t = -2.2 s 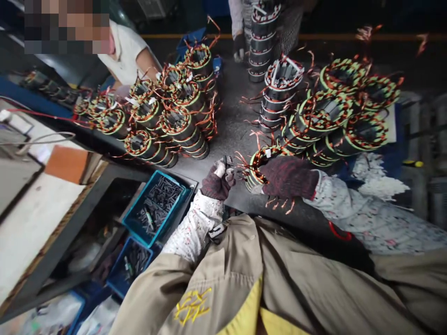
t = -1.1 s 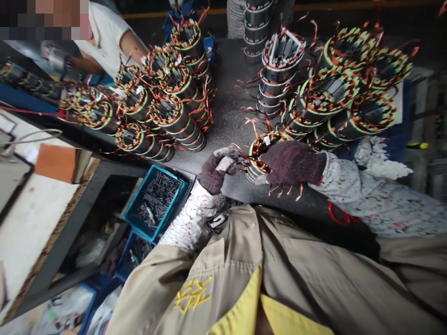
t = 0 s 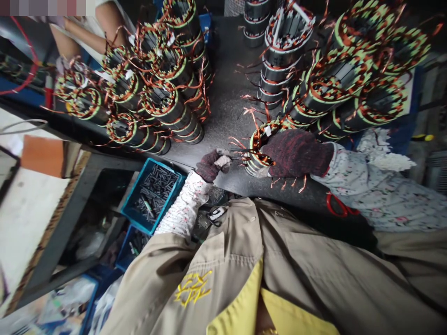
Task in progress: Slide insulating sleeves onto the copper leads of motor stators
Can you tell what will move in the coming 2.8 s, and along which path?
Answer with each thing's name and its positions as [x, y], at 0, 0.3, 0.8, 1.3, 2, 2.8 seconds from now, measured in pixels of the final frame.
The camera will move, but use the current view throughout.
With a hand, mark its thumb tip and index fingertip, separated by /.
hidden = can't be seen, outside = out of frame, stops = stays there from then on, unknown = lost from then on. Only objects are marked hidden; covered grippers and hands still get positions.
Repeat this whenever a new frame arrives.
left hand: [235, 159]/[227, 157] [234, 157]/[228, 158] [227, 159]/[224, 160] [241, 156]/[236, 156] [237, 161]/[231, 165] [242, 161]/[236, 163]

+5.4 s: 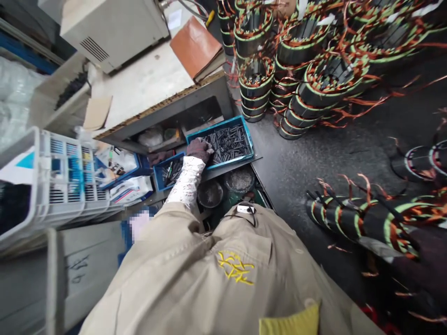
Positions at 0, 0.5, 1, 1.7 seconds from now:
stack of green-banded stators with copper leads: hidden hidden [383, 218] [409, 220]
bunch of black insulating sleeves: [210, 149] [210, 145] [329, 198] [358, 206]
left hand: [212, 151]/[209, 148] [213, 146]/[209, 146] [339, 197]/[335, 192] [357, 208]/[358, 202]

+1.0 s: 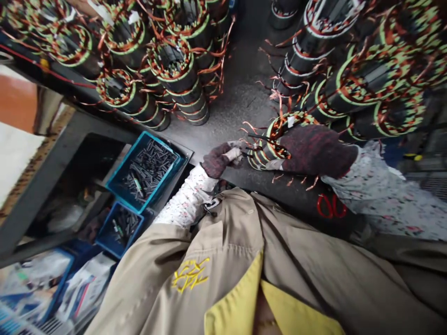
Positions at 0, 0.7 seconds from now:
stack of green-banded stators with copper leads: [277, 142] [286, 134]
bunch of black insulating sleeves: [242, 154] [261, 145]
left hand: [244, 150]/[244, 146] [261, 148]/[260, 142]
right hand: [278, 163]/[281, 149] [267, 157]/[282, 146]

